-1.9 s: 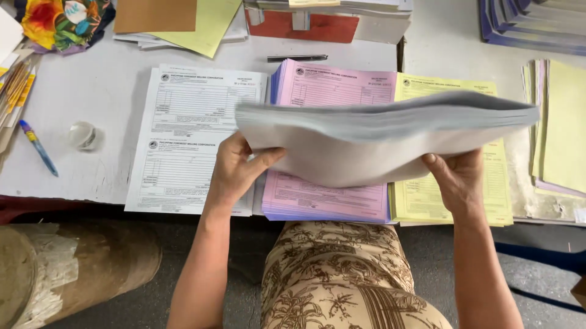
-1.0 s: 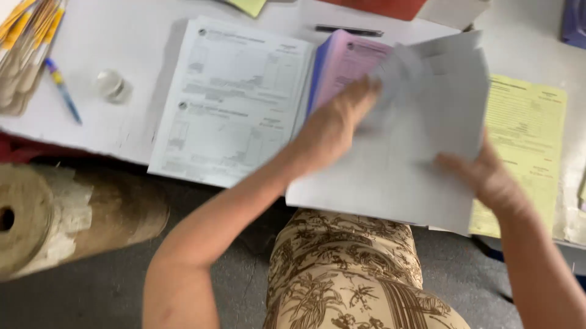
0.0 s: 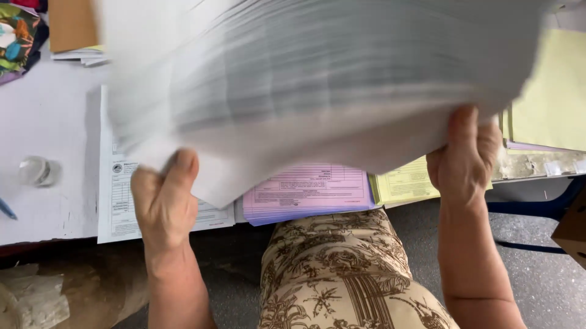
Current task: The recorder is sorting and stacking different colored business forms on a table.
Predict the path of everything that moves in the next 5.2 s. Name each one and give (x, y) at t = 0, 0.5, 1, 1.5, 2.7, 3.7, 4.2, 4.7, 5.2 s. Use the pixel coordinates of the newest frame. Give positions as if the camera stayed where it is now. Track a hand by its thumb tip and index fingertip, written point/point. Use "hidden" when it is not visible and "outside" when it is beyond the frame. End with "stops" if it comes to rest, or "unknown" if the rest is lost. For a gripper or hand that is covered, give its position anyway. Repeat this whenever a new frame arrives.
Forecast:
stack of white forms: (316, 91) (316, 142) (330, 92) (336, 119) (362, 148) (345, 120) (338, 121) (353, 153) (308, 127)
white form sheet: hidden hidden hidden (335, 118) (209, 116) (135, 177) (106, 189) (303, 89) (323, 84)
left hand: (190, 163)/(191, 195) (235, 165)/(203, 130) (236, 70)/(220, 44) (392, 183)/(373, 157) (165, 186)/(123, 166) (138, 234)/(106, 223) (122, 241)/(87, 231) (329, 162)/(332, 151) (379, 178)/(390, 140)
right hand: (450, 112)/(424, 112) (419, 146)/(442, 105) (403, 105)/(414, 85) (432, 124)/(398, 134) (393, 155)/(395, 140) (406, 156)/(407, 146) (393, 154)/(397, 146) (408, 134)/(391, 131) (452, 136)/(389, 118)

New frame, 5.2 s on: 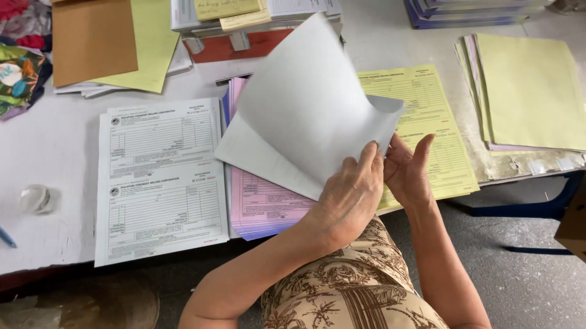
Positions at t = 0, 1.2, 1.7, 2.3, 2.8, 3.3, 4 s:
stack of white forms: (298, 142) (327, 110) (355, 93) (335, 112) (171, 160) (180, 163) (190, 166)
white form sheet: (307, 101) (329, 114) hidden hidden hidden hidden hidden
left hand: (367, 185)/(373, 148) (258, 83)/(253, 77) (231, 121)/(228, 100) (232, 131)/(212, 104) (57, 135)/(84, 113) (31, 129)/(105, 111) (127, 125)/(128, 112)
right hand: (432, 140)/(373, 127) (387, 121)/(399, 85) (422, 122)/(451, 86) (385, 137)/(393, 118) (167, 159)/(151, 156) unknown

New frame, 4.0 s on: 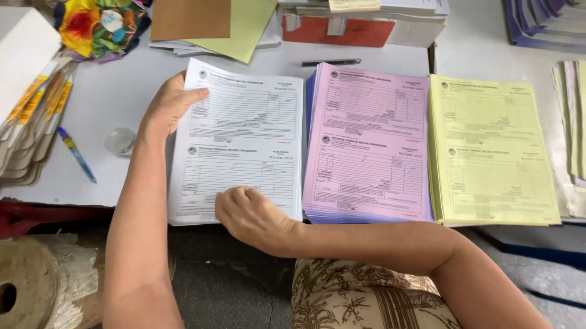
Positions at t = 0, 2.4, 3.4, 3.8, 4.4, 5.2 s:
left hand: (207, 89)/(208, 77) (444, 304)/(451, 281) (418, 234)/(410, 225) (199, 162)/(196, 152) (180, 216)/(171, 202) (248, 216)/(240, 212)
right hand: (240, 206)/(227, 193) outside outside (294, 149)/(282, 149) (215, 209)/(220, 205) (367, 227)/(369, 197)

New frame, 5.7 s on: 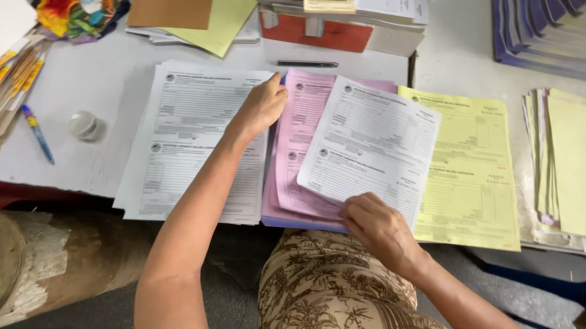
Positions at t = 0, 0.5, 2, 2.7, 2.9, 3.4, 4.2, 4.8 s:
bundle of white, pink and yellow forms: (366, 151) (468, 115) (192, 156) (345, 160) (354, 153) (455, 118) (462, 162) (301, 140)
white form sheet: hidden hidden hidden (193, 152) (198, 153) (263, 145) (285, 160) hidden
left hand: (280, 92)/(275, 80) (299, 70)/(285, 87) (185, 217)/(147, 196) (157, 226)/(158, 216) (145, 205)/(134, 205) (297, 218)/(304, 207) (299, 236)/(301, 233) (200, 246)/(192, 216)
right hand: (344, 219)/(347, 217) (532, 194)/(542, 205) (214, 181)/(203, 163) (345, 245)/(353, 225) (349, 229)/(347, 220) (496, 183)/(468, 174) (473, 223)/(473, 215) (326, 187)/(317, 160)

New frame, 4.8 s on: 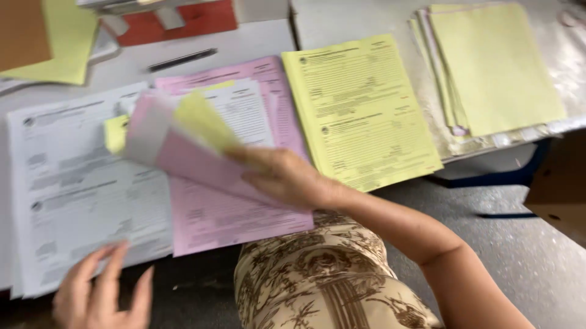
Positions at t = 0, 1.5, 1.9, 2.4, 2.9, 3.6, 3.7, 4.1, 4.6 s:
bundle of white, pink and yellow forms: (197, 137) (303, 86) (212, 111) (407, 114) (389, 107) (213, 136) (206, 133) (189, 109) (241, 142)
white form sheet: (92, 187) (220, 150) hidden hidden hidden hidden hidden hidden hidden
white form sheet: hidden hidden (102, 186) (98, 176) (96, 152) (212, 191) (207, 192) (208, 175) hidden
white form sheet: hidden hidden hidden hidden hidden hidden hidden (88, 178) (32, 155)
left hand: (149, 277)/(124, 251) (234, 227)/(234, 220) (162, 256)/(117, 224) (94, 269)/(87, 264) (153, 226)/(168, 210) (221, 210)/(220, 203) (223, 210)/(214, 196) (189, 213)/(192, 209) (62, 214)/(31, 210)
right hand: (246, 179)/(223, 154) (304, 157)/(287, 155) (273, 163)/(263, 153) (414, 176)/(417, 158) (410, 185)/(414, 175) (239, 207)/(245, 198) (238, 196)/(246, 194) (249, 114)/(238, 109) (274, 215)/(273, 204)

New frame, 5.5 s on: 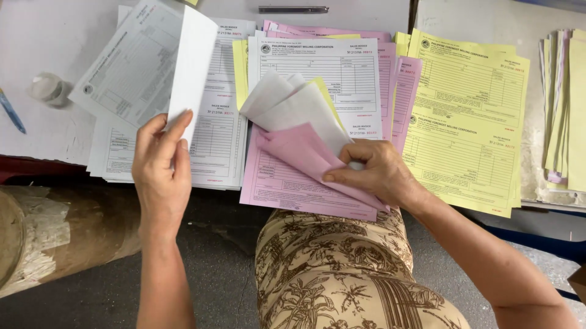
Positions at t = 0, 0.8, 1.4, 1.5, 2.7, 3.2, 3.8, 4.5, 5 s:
bundle of white, pink and yellow forms: (320, 114) (407, 120) (470, 124) (471, 124) hidden (468, 90) (422, 103) (488, 135) (516, 75)
white form sheet: (151, 73) (289, 112) (300, 114) (297, 109) (417, 107) hidden hidden hidden hidden
left hand: (182, 142)/(190, 116) (294, 215)/(302, 196) (290, 206)/(288, 198) (289, 200)/(284, 195) (421, 195)/(405, 187) (475, 141)/(477, 134) (326, 18)/(343, 25) (376, 135)/(366, 72) (366, 103)/(356, 61)
right hand: (329, 174)/(343, 176) (501, 129)/(519, 93) (477, 203)/(478, 194) (474, 203)/(478, 194) unknown

